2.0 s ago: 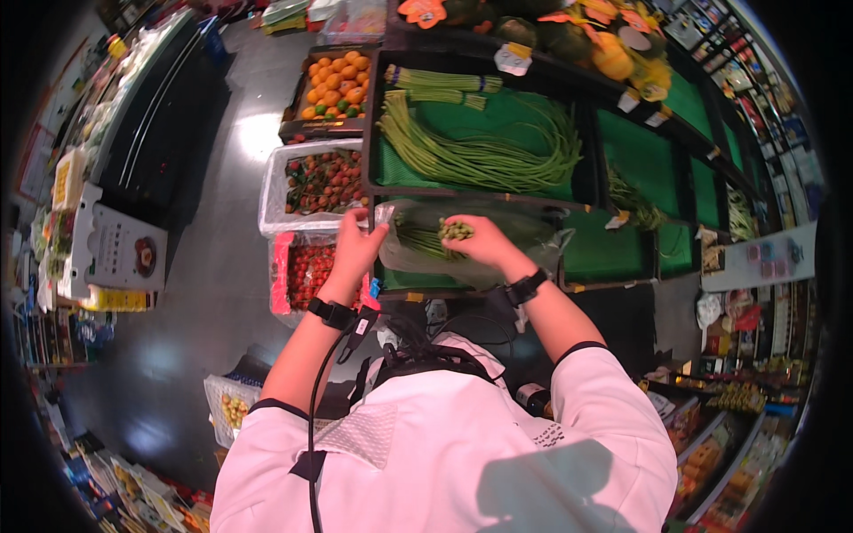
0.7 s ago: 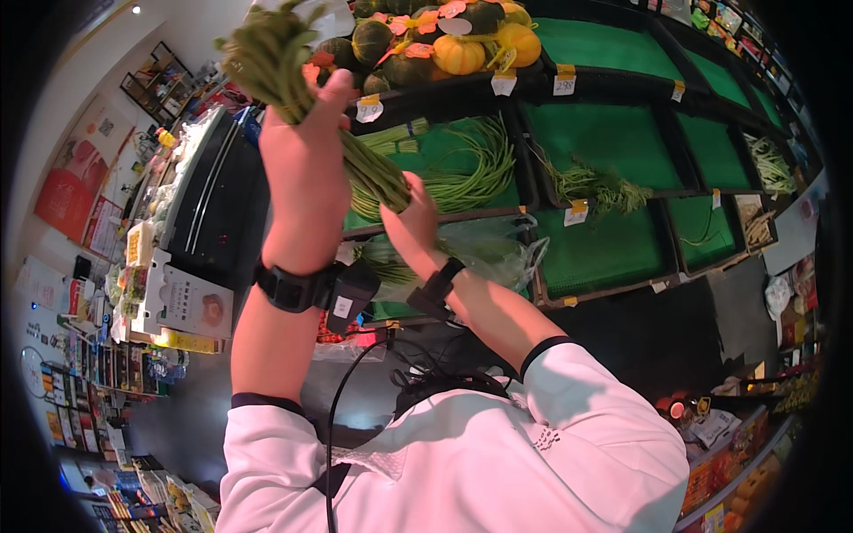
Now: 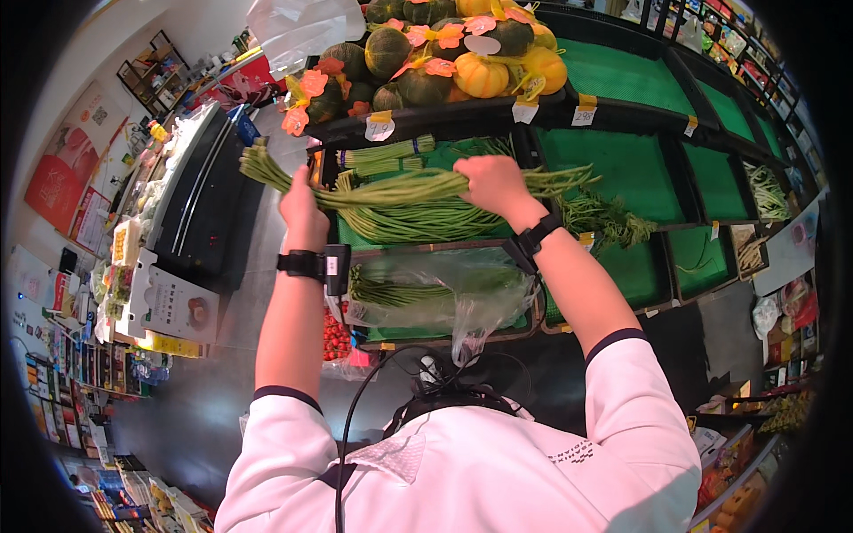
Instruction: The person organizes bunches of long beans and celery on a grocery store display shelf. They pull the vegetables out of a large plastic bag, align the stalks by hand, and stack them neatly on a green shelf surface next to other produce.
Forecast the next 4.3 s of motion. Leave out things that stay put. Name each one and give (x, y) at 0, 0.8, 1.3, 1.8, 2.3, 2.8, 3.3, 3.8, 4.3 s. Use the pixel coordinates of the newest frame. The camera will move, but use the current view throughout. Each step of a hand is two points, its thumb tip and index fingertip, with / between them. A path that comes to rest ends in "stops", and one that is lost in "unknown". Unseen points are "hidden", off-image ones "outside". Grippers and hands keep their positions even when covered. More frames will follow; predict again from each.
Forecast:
bunch of long green beans: (407, 191) (426, 244) (436, 240) (431, 234) (421, 229) stops
large clear plastic bag: (440, 293) (440, 293) (440, 293) (440, 293) (440, 293) (432, 302) (423, 307) (378, 306) (361, 298)
left hand: (298, 167)/(303, 182) (359, 238)/(341, 231) (391, 264)/(394, 247) (397, 269)/(402, 247) (376, 277)/(368, 249) (346, 331)/(331, 319) (337, 321)/(338, 310) (327, 325)/(337, 303) (327, 318)/(333, 298)
right hand: (459, 189)/(463, 175) (497, 236)/(492, 213) (510, 243)/(517, 247) (495, 209)/(524, 211) (505, 237)/(511, 247) (487, 323)/(483, 314) (458, 349)/(457, 332) (446, 291)/(454, 282) (361, 313)/(357, 295)

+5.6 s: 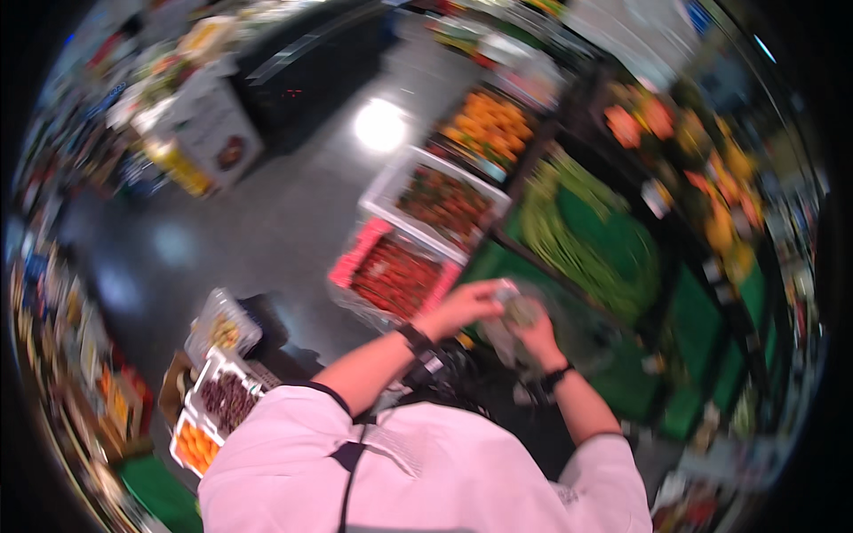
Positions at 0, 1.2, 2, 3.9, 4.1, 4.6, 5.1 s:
bunch of long green beans: (524, 314) (546, 317) (617, 313) (620, 125) (620, 191) (598, 268) (576, 283)
left hand: (500, 309)/(511, 289) (510, 296)/(508, 268) (572, 309)/(581, 253) (620, 48)/(660, 0) (598, 86)/(587, 84) (571, 205)/(559, 198) (539, 214)/(530, 209)
right hand: (506, 323)/(519, 301) (558, 318)/(567, 297) (645, 310)/(655, 280) (646, 239)/(671, 226) (664, 278)/(680, 258) (635, 309)/(643, 292) (608, 320)/(620, 295)

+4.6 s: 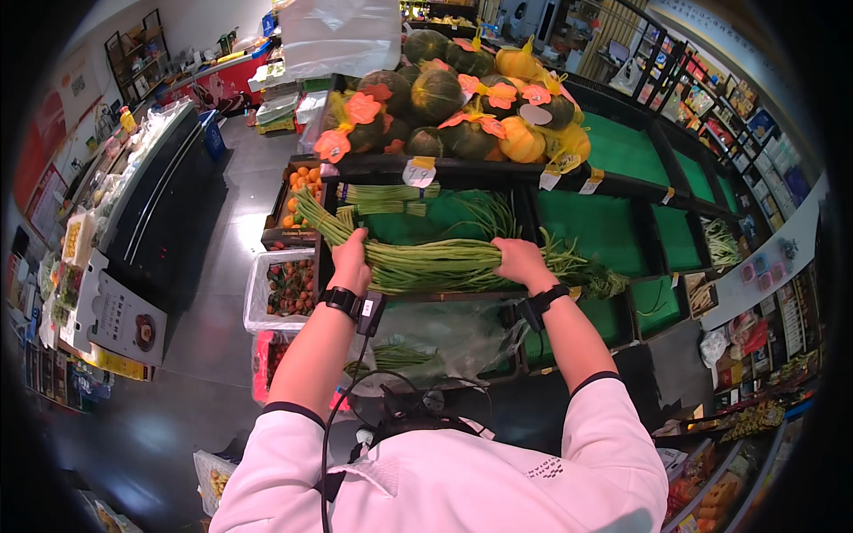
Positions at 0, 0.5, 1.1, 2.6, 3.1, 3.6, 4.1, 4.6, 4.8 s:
bunch of long green beans: (433, 260) (430, 285) (443, 283) (431, 284) (425, 283) (424, 285) (425, 274) stops
left hand: (365, 229)/(355, 230) (361, 249)/(355, 250) (373, 247)/(367, 250) (362, 248)/(355, 248) (365, 255)/(350, 250) (359, 262)/(334, 249) (374, 296)/(372, 287) (372, 361)/(345, 330) (382, 365)/(360, 334)
right hand: (498, 268)/(496, 247) (488, 292)/(482, 263) (518, 267)/(511, 262) (520, 253)/(522, 250) (495, 215)/(505, 198) (489, 217)/(493, 206) (517, 279)/(521, 290) (459, 383)/(442, 369) (442, 385)/(429, 373)

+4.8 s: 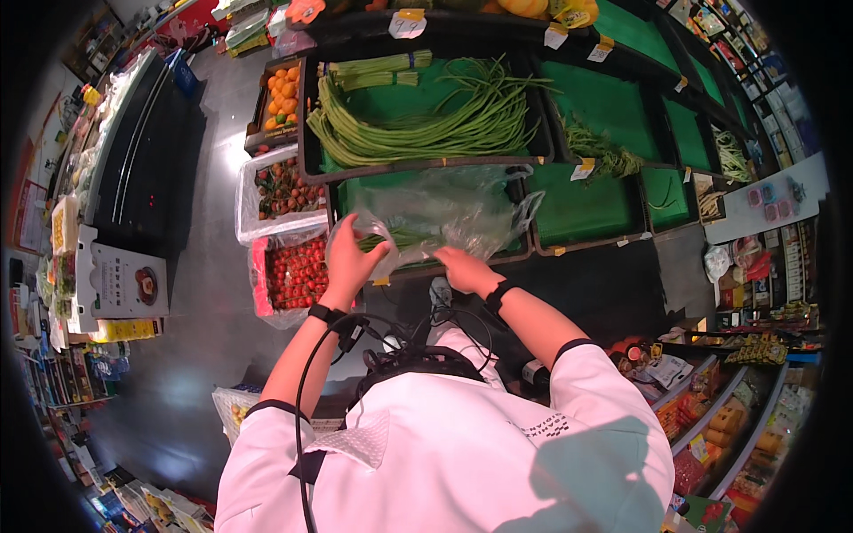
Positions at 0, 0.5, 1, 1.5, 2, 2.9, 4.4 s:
bunch of long green beans: (404, 241) (404, 241) (369, 247) (348, 268) (344, 281) (414, 210) (409, 66)
large clear plastic bag: (440, 220) (422, 225) (405, 202) (391, 211) (395, 214) (418, 234) (411, 240)
left hand: (383, 247)/(354, 217) (364, 256)/(358, 222) (331, 253)/(324, 226) (325, 273)/(315, 253) (332, 276)/(322, 255) (363, 231)/(360, 206) (370, 47)/(354, 47)
right hand: (450, 268)/(435, 256) (450, 248)/(451, 241) (391, 254)/(384, 245) (344, 270)/(337, 266) (348, 283)/(338, 277) (428, 205)/(418, 179) (443, 244)/(427, 231)

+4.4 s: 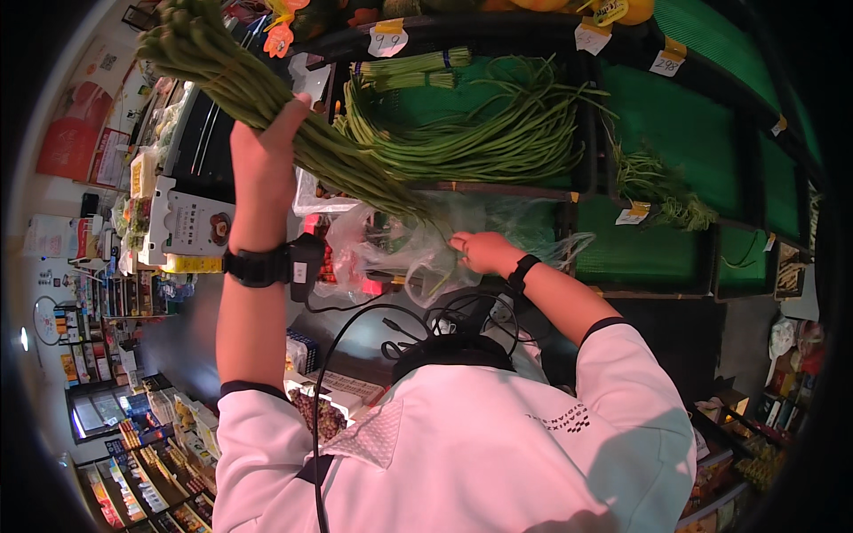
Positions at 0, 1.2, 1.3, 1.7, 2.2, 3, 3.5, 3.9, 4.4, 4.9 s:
bunch of long green beans: (309, 137) (256, 173) (271, 159) (381, 123) (433, 160) (447, 158) (455, 159) (470, 159) (465, 155) (459, 153)
large clear plastic bag: (433, 249) (454, 238) stops
left hand: (302, 102)/(296, 99) outside outside (333, 74)/(340, 78) (384, 150)/(388, 155) (371, 145)/(351, 136) (374, 148)/(350, 134) (409, 164)/(392, 129) (417, 174)/(410, 145) (413, 177)/(408, 149)
right hand: (463, 261)/(453, 243) (364, 162)/(452, 87) (404, 139)/(491, 86) (492, 137)/(475, 92) (505, 184)/(507, 149) (552, 174)/(544, 167) (562, 177)/(560, 156) (569, 177)/(568, 177) (565, 155)/(573, 165) (533, 160)/(568, 141)

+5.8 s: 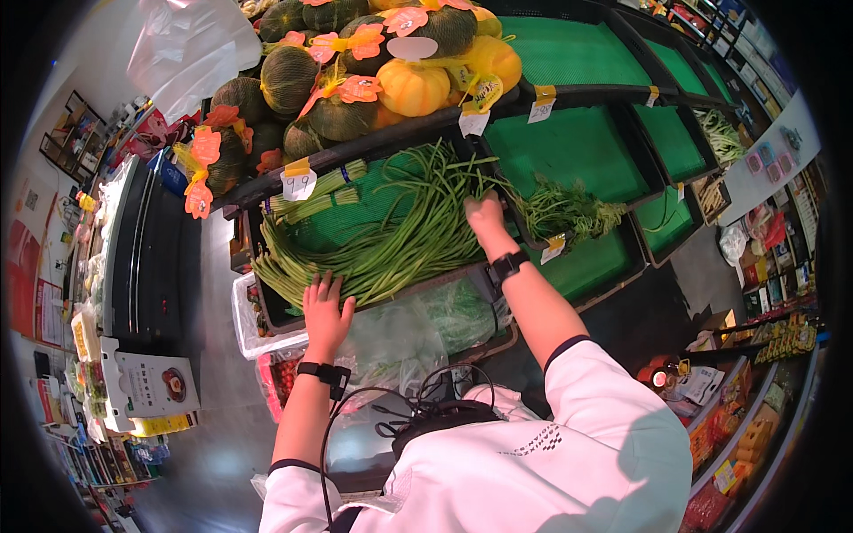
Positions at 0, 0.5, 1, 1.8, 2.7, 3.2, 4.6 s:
large clear plastic bag: (407, 333) (407, 333) (407, 333) (407, 333) (397, 330) (396, 333) (390, 342)
left hand: (349, 299)/(338, 278) (352, 300)/(339, 279) (351, 301)/(340, 278) (328, 357)/(309, 329) (326, 420)/(319, 412) (293, 393)/(285, 369) (308, 376)/(296, 353)
right hand: (468, 199)/(483, 191) (437, 179)/(458, 149) (426, 174)/(443, 152) (472, 209)/(482, 198) (405, 360)/(403, 355) (412, 358)/(412, 351) (308, 90)/(306, 94)

